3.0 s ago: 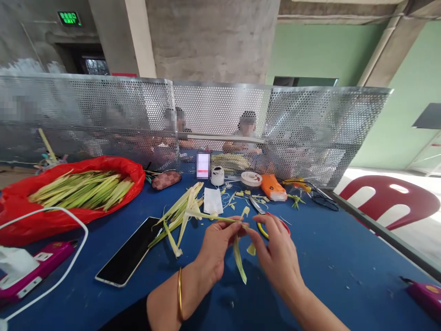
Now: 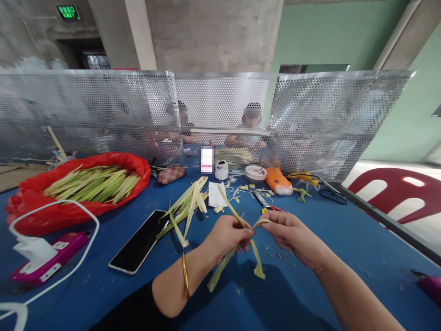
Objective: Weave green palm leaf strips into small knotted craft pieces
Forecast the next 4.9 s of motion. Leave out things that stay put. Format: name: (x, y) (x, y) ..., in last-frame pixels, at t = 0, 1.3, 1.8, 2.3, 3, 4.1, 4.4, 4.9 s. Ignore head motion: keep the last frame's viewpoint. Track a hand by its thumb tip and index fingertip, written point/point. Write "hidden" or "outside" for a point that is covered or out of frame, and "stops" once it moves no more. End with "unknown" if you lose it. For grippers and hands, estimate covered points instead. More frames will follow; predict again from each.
knotted green palm leaf strips: (247, 229) (232, 218) (249, 225) (244, 221) (251, 233) (250, 228) (253, 227) (255, 233)
left hand: (258, 231)/(252, 231) (243, 211)/(242, 213) (254, 218)/(255, 227) (245, 215)/(251, 219) (265, 230)/(261, 241) (256, 232)/(259, 232) (263, 242)/(264, 234) (263, 241)/(257, 245)
right hand: (260, 221)/(259, 226) (240, 249)/(232, 246) (261, 215)/(260, 222) (247, 223)/(255, 232) (255, 219)/(257, 232) (258, 221)/(256, 224) (259, 216)/(257, 221) (265, 210)/(259, 207)

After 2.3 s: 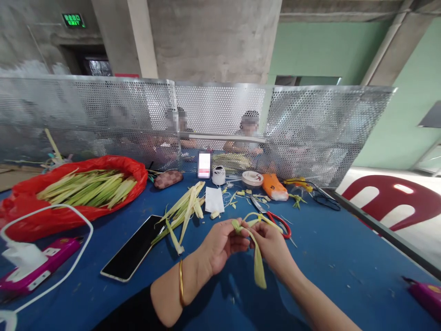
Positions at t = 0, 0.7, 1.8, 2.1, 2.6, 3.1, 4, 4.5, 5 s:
knotted green palm leaf strips: (240, 227) (247, 239) (246, 234) (248, 233) (251, 240) (253, 243) (250, 236) stops
left hand: (241, 221)/(247, 225) (261, 236)/(256, 247) (252, 238)/(255, 238) (259, 248)/(260, 240) (259, 247)/(253, 252) (262, 251)/(258, 255) (259, 244)/(253, 246) (257, 250)/(253, 251) (260, 246)/(260, 242)
right hand: (244, 229)/(251, 238) (251, 225)/(253, 238) (254, 227)/(252, 230) (255, 222)/(253, 227) (261, 216)/(255, 213) (269, 211)/(256, 209) (258, 230)/(259, 237) (253, 233)/(251, 239) (253, 228)/(247, 235)

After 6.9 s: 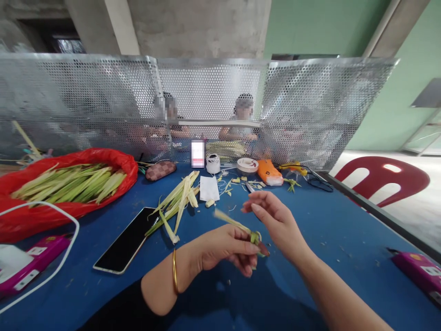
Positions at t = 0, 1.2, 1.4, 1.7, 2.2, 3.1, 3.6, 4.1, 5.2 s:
knotted green palm leaf strips: (254, 237) (247, 226) (247, 228) (249, 228) (249, 231) (230, 202) (228, 201) (234, 211) (246, 239)
left hand: (263, 250)/(268, 255) (249, 214)/(252, 223) (250, 216)/(252, 222) (248, 211)/(240, 250) (252, 223)/(242, 245) (237, 200)/(239, 198) (235, 200)/(237, 199) (244, 215)/(239, 213) (255, 240)/(256, 252)
right hand: (254, 204)/(252, 201) (252, 206)/(255, 220) (252, 206)/(253, 221) (253, 204)/(257, 220) (250, 204)/(250, 217) (230, 230)/(235, 244) (233, 231)/(238, 247) (242, 216)/(243, 229) (238, 222)/(243, 230)

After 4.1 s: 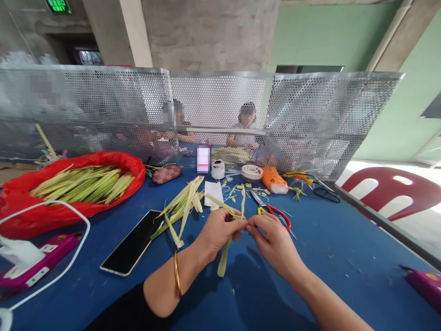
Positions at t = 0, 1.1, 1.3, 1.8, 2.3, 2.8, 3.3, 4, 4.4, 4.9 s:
knotted green palm leaf strips: (240, 218) (252, 246) (253, 249) (256, 247) (249, 233) (251, 231) (242, 216) (239, 212) (243, 216) (248, 226)
left hand: (250, 222)/(244, 220) (261, 249)/(261, 261) (265, 256)/(270, 267) (264, 236)/(265, 257) (258, 229)/(260, 238) (257, 229)/(259, 233) (249, 215)/(250, 215) (244, 214)/(243, 208) (248, 218)/(245, 217) (253, 222)/(249, 229)
right hand: (247, 223)/(248, 236) (243, 229)/(248, 237) (245, 227)/(249, 235) (259, 211)/(255, 213) (249, 218)/(252, 227) (256, 208)/(254, 215) (238, 229)/(237, 240) (257, 216)/(257, 217) (246, 224)/(251, 243) (256, 210)/(254, 221)

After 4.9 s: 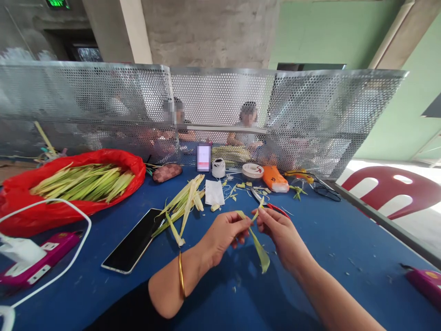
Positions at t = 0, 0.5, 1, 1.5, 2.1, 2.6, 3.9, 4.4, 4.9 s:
knotted green palm leaf strips: (249, 224) (253, 235) (253, 239) (254, 241) (242, 216) (241, 215) (252, 242) (243, 227) (232, 215)
left hand: (255, 220)/(251, 228) (262, 233)/(259, 241) (258, 240)/(257, 247) (259, 241)/(253, 253) (247, 215)/(246, 215) (241, 215)/(245, 211) (258, 251)/(259, 258) (250, 227)/(252, 231) (239, 211)/(240, 207)
right hand: (258, 208)/(256, 219) (259, 207)/(258, 218) (243, 223)/(247, 235) (245, 222)/(251, 232) (246, 225)/(252, 239) (256, 213)/(257, 220) (252, 230)/(257, 245) (249, 229)/(248, 230) (241, 238)/(235, 230)

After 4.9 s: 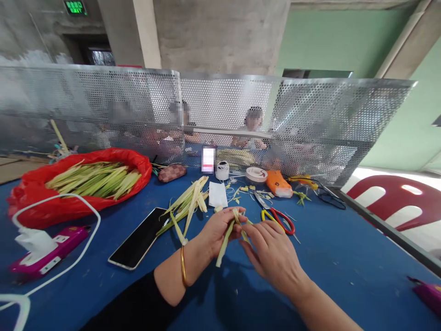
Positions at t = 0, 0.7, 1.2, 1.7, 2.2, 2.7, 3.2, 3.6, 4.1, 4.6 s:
knotted green palm leaf strips: (236, 217) (246, 226) (249, 224) (246, 222) (251, 225) (254, 225) (246, 219) (241, 219) (240, 216) (244, 221)
left hand: (243, 214)/(244, 209) (257, 218)/(254, 221) (250, 217)/(253, 219) (250, 218)/(249, 215) (259, 229)/(255, 224) (267, 232)/(259, 231) (249, 219)/(245, 218) (249, 220)/(244, 217) (248, 212)/(242, 211) (251, 217)/(245, 217)
right hand: (244, 240)/(239, 232) (255, 224)/(254, 228) (253, 220)/(255, 224) (250, 223)/(253, 229) (262, 223)/(251, 224) (259, 222)/(264, 237) (253, 221)/(253, 223) (248, 228)/(247, 237) (252, 230)/(248, 223) (248, 231)/(245, 226)

